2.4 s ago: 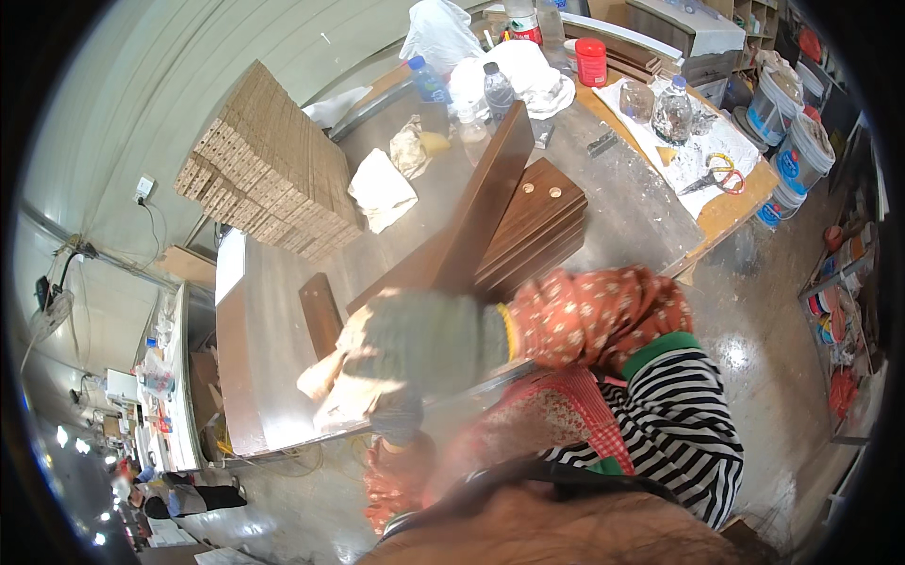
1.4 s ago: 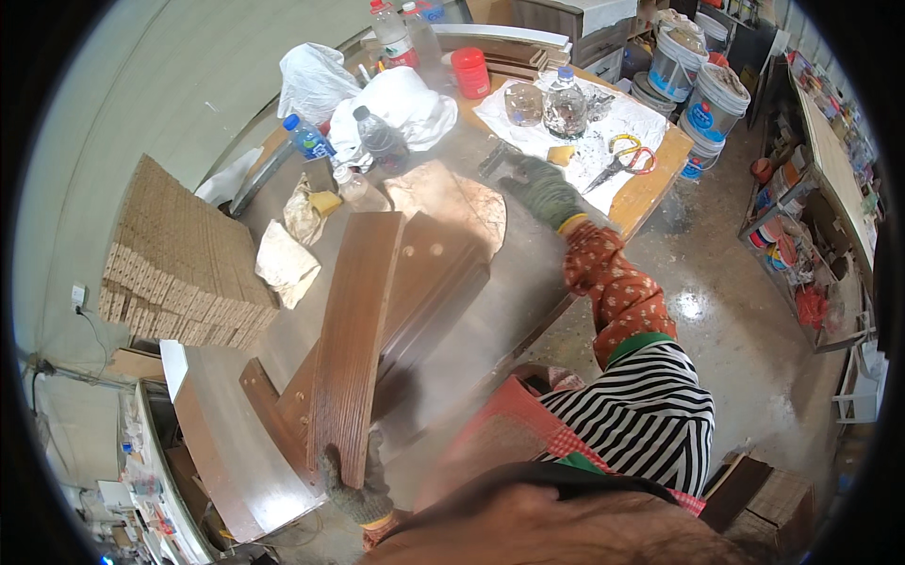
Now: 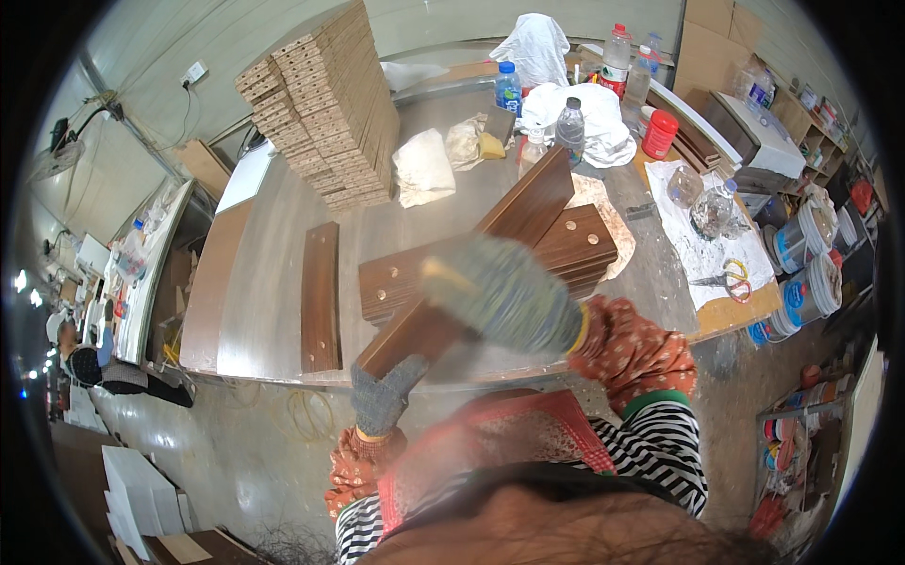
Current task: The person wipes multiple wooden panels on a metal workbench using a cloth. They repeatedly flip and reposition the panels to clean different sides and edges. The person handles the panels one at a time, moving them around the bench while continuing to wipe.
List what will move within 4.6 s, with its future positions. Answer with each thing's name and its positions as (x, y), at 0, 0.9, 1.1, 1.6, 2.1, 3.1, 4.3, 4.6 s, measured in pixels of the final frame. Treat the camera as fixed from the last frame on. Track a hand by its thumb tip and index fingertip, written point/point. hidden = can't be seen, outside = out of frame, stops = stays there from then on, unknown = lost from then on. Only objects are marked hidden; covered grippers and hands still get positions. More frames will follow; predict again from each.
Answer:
long brown wooden panel: (481, 254) (449, 279) (440, 283) (444, 279) (445, 267) (446, 288) (424, 257) (430, 255)
small yellow sanding pad: (440, 271) (554, 160) (499, 202) (547, 160) (547, 143) (525, 178) (458, 323) (501, 291)
left hand: (420, 370)/(414, 343) (380, 379)/(380, 365) (367, 380)/(363, 369) (363, 390)/(356, 393) (362, 377)/(355, 374) (375, 361)/(394, 338) (384, 360)/(401, 323) (438, 352)/(437, 321)
right hand: (467, 305)/(437, 278) (549, 184)/(537, 154) (530, 222)/(502, 193) (551, 190)/(527, 157) (553, 158)/(543, 135) (534, 191)/(521, 169) (455, 353)/(441, 332) (504, 332)/(490, 309)

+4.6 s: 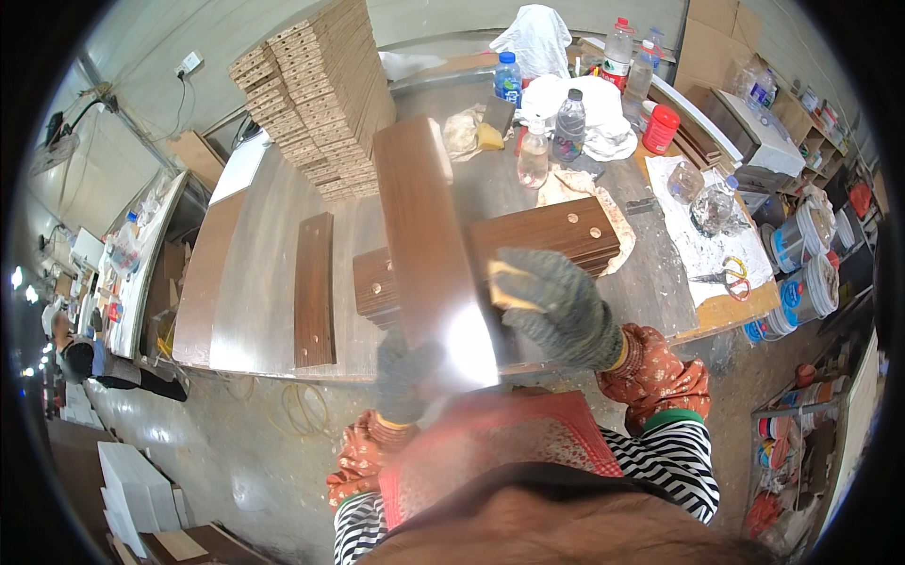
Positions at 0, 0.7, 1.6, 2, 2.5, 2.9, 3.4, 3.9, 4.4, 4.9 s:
long brown wooden panel: (428, 247) (494, 264) (425, 245) (418, 255) (422, 267) (448, 254) (499, 263) (480, 260) (467, 250) (459, 246)
small yellow sanding pad: (502, 285) (596, 283) (611, 154) (566, 158) (574, 164) (477, 275) (529, 286) (650, 226) (657, 219) hidden
left hand: (436, 348)/(435, 316) (424, 265)/(409, 241) (299, 311)/(294, 294) (293, 342)/(293, 326) (314, 354)/(305, 334) (345, 331)/(350, 320) (395, 340)/(377, 311) (368, 337)/(361, 307) (333, 312)/(344, 299) (323, 288)/(321, 274)
right hand: (505, 328)/(492, 306) (593, 314)/(602, 273) (587, 175)/(597, 139) (551, 175)/(546, 151) (567, 187)/(557, 154) (498, 315)/(476, 287) (543, 321)/(528, 299) (624, 250)/(623, 220) (638, 231)/(638, 209) (661, 230)/(674, 210)

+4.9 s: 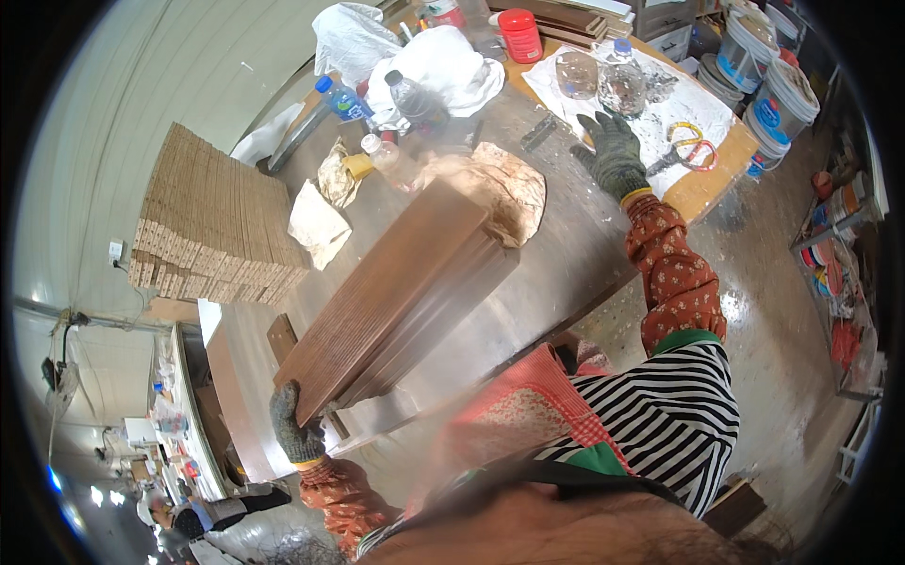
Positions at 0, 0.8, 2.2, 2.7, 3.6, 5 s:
long brown wooden panel: (382, 290) (402, 288) (371, 308) (388, 291) (409, 267) (373, 322)
stained beige wiping cloth: (499, 186) (487, 124) (400, 245) (575, 129) (337, 331) (320, 356)
left hand: (294, 397)/(289, 384) (342, 400)/(314, 363) (320, 367)/(315, 343) (322, 365)/(316, 342) (334, 364)/(321, 335) (359, 353)/(325, 350)
right hand: (572, 146)/(576, 116) (526, 139)/(522, 91) (415, 278)/(397, 253) (562, 130)/(591, 79) (346, 363)/(322, 341) (458, 286)/(373, 250)

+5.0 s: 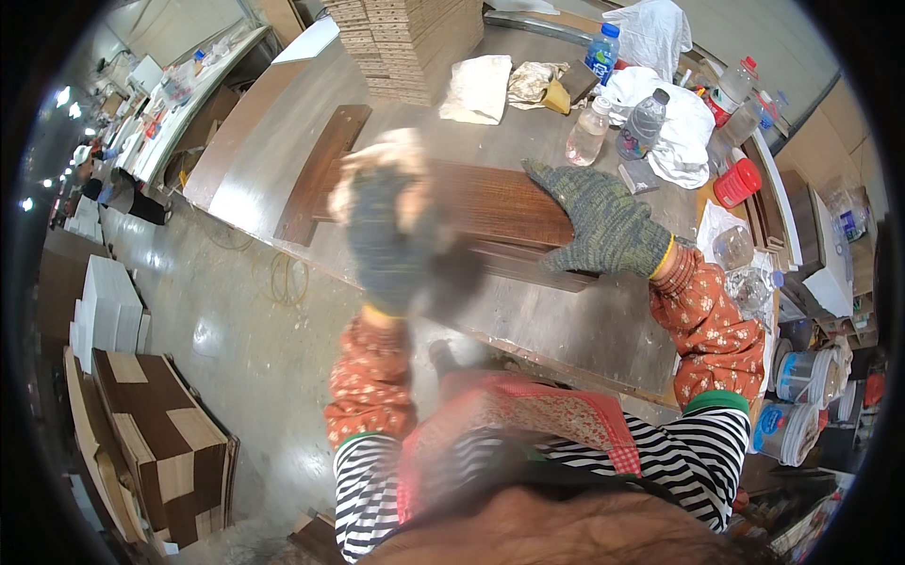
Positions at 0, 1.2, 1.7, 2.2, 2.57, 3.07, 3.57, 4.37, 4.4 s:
long brown wooden panel: (467, 202) (454, 196) (434, 182) (460, 193) (447, 185) (437, 185) (399, 183) stops
stained beige wiping cloth: (385, 169) (326, 185) (302, 181) (334, 169) (284, 175) (276, 188) (556, 93) (323, 144) (324, 146)
left hand: (426, 207)/(410, 173) (392, 187)/(363, 162) (308, 175)/(294, 166) (367, 182)/(350, 163) (317, 174)/(303, 163) (285, 182)/(261, 173) (541, 211)/(516, 136) (491, 241)/(477, 212) (492, 242)/(478, 210)
right hand: (548, 259)/(533, 163) (549, 258)/(536, 165) (568, 237)/(540, 157) (545, 259)/(540, 162) (546, 256)/(537, 161) (542, 256)/(539, 153) (576, 118)/(578, 64) (363, 166)/(338, 154) (364, 164)/(345, 149)

